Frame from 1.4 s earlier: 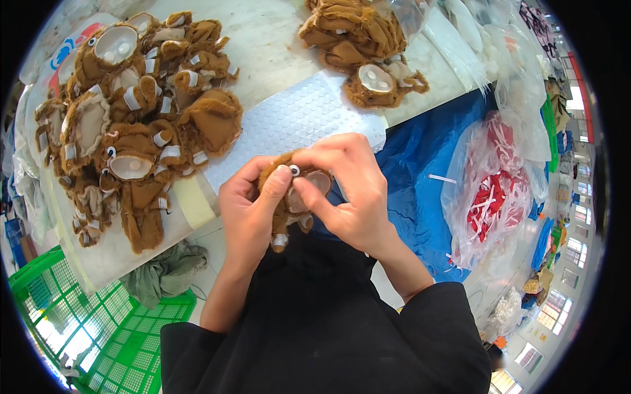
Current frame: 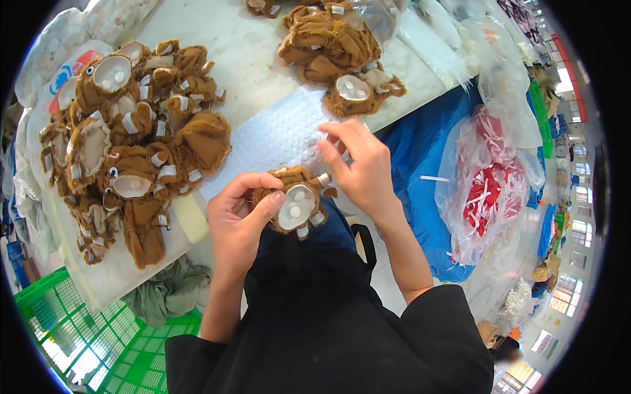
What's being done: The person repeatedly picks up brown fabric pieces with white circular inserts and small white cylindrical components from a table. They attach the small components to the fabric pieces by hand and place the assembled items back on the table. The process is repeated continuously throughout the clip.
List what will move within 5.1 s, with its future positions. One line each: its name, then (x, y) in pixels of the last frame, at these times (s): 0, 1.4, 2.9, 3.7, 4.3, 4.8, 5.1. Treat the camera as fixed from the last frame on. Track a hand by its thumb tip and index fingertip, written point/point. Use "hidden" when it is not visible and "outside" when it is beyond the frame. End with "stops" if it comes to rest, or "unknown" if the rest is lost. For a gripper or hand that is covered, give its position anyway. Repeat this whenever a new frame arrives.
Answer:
brown plush piece with white insert: (294, 202) (279, 166) (279, 178) (48, 117) (63, 101) (76, 79) (76, 79)
brown plush piece with white insert: (357, 93) (357, 93) (357, 93) (357, 93) (359, 93) (314, 151) (275, 177)
left hand: (279, 195)/(276, 183) (269, 153)/(267, 138) (277, 158)/(273, 140) (29, 129)/(33, 117) (60, 137)/(58, 113) (300, 192)/(284, 141) (260, 179)/(255, 153)
right hand: (318, 149)/(320, 134) (318, 115)/(323, 114) (294, 171)/(296, 158) (397, 134)/(396, 117) (376, 110)/(372, 89) (318, 177)/(338, 142) (301, 202)/(304, 177)

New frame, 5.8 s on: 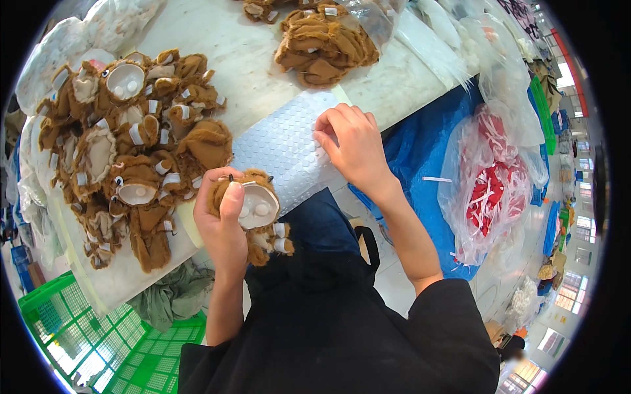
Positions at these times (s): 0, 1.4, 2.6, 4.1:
brown plush piece with white insert: (251, 209) (277, 191) (268, 197) (282, 211)
small white plastic eye ring: hidden (277, 179) hidden (255, 204)
left hand: (236, 186)/(238, 180) (277, 188)/(261, 170) (254, 185)/(241, 195) (279, 190)/(270, 175)
right hand: (318, 136)/(322, 131) (287, 183)/(280, 172) (326, 157)/(331, 149) (306, 178)/(309, 166)

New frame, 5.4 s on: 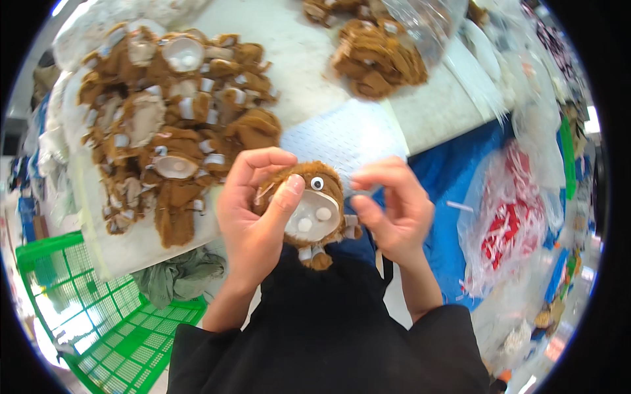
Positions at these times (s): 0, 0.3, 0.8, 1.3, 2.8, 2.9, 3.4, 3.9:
brown plush piece with white insert: (308, 209) (83, 88) (115, 59) (116, 50) hidden hidden hidden hidden
brown plush piece with white insert: hidden hidden hidden (374, 64) (341, 221) (342, 218) (327, 201) (330, 200)
left hand: (293, 176)/(282, 156) (65, 84)/(53, 74) (116, 97)/(97, 71) (256, 218)/(260, 175) (334, 213)/(330, 194) (329, 211)/(326, 193) (311, 198)/(316, 177) (312, 189)/(319, 173)
right hand: (354, 196)/(357, 178) (380, 173)/(381, 167) (408, 138)/(404, 127) (379, 81)/(381, 61) (346, 209)/(351, 182) (354, 203)/(355, 180) (363, 150)/(370, 146) (362, 152)/(368, 149)

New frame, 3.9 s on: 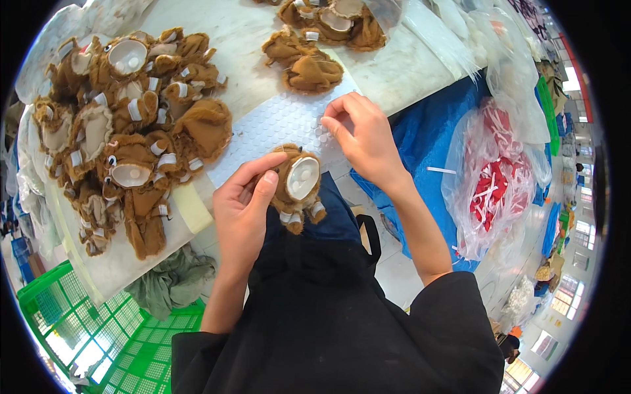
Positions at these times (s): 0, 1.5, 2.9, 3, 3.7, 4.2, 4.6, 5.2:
brown plush piece with white insert: (296, 182) (293, 191) (299, 189) (300, 187) (292, 200) (285, 195) (283, 193) (284, 191)
left hand: (274, 173)/(280, 156) (288, 172)/(288, 150) (284, 178)/(280, 161) (283, 177)/(274, 158) (280, 180)/(294, 174) (282, 178)/(279, 166) (281, 173)/(279, 162) (279, 172)/(278, 158)
right hand: (324, 126)/(331, 122) (303, 182)/(294, 166) (303, 182)/(306, 143) (306, 183)/(312, 140) (299, 195)/(303, 153) (323, 132)/(329, 126) (326, 128)/(331, 123) (327, 134)/(330, 127)

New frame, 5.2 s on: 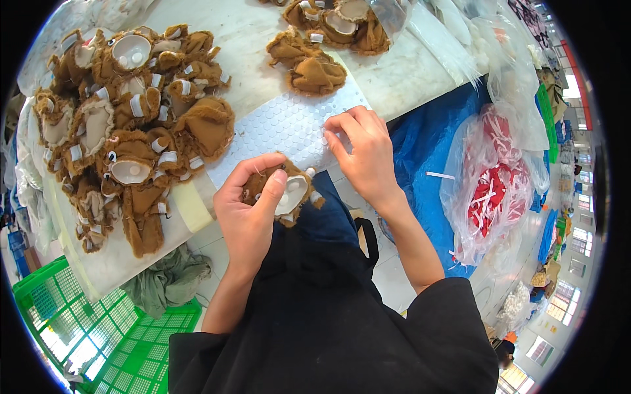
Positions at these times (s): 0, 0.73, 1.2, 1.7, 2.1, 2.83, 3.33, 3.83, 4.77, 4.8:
brown plush piece with white insert: (284, 192) (290, 194) (288, 194) (128, 173) (69, 111) (91, 92) stops
brown plush piece with white insert: (311, 68) (311, 68) (311, 68) (311, 68) (311, 68) (311, 64) (287, 167) (295, 192) (292, 186) (292, 185)
left hand: (280, 173)/(279, 159) (286, 173)/(286, 161) (282, 172)/(287, 159) (67, 169)/(73, 118) (56, 114)/(37, 108) (125, 132)/(87, 92) (286, 154)/(265, 112) (276, 195)/(275, 179) (269, 180)/(274, 156) (270, 181)/(274, 157)
right hand: (328, 136)/(331, 129) (307, 169)/(301, 159) (302, 174)/(299, 164) (339, 163)/(332, 141) (353, 141)/(347, 128) (328, 82)/(335, 72) (318, 148)/(314, 121) (310, 170)/(315, 153) (321, 127)/(328, 123) (322, 128)/(329, 124)

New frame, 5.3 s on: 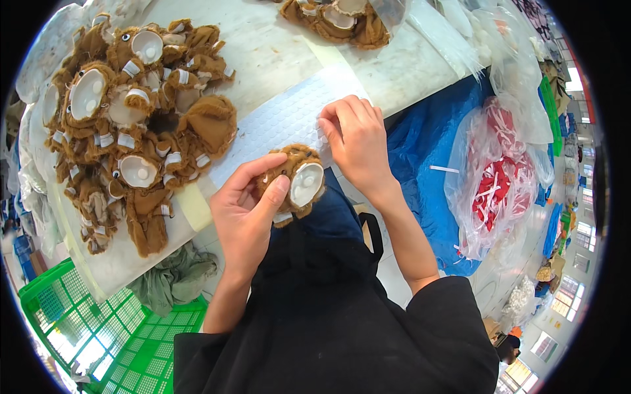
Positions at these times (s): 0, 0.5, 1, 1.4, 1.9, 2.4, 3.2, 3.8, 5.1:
brown plush piece with white insert: (299, 183) (293, 186) (290, 190) (287, 190) (287, 190) (295, 190) (288, 204) (287, 208) (281, 208)
small white plastic eye ring: hidden (297, 165) (286, 175) (287, 174) (286, 175) (266, 180) (265, 206) hidden hidden
left hand: (284, 180)/(280, 156) (285, 175)/(285, 154) (284, 177)/(286, 155) (277, 178)/(281, 154) (278, 178)/(282, 156) (262, 183)/(263, 155) (291, 190)/(287, 178) (275, 186)/(283, 170) (277, 180)/(284, 167)
right hand: (323, 124)/(326, 117) (304, 168)/(302, 156) (298, 178)/(293, 167) (298, 178)/(295, 167) (296, 181)/(294, 169) (298, 195)/(303, 150) (295, 201)/(291, 164) (323, 145)/(327, 140) (307, 182)/(301, 175)

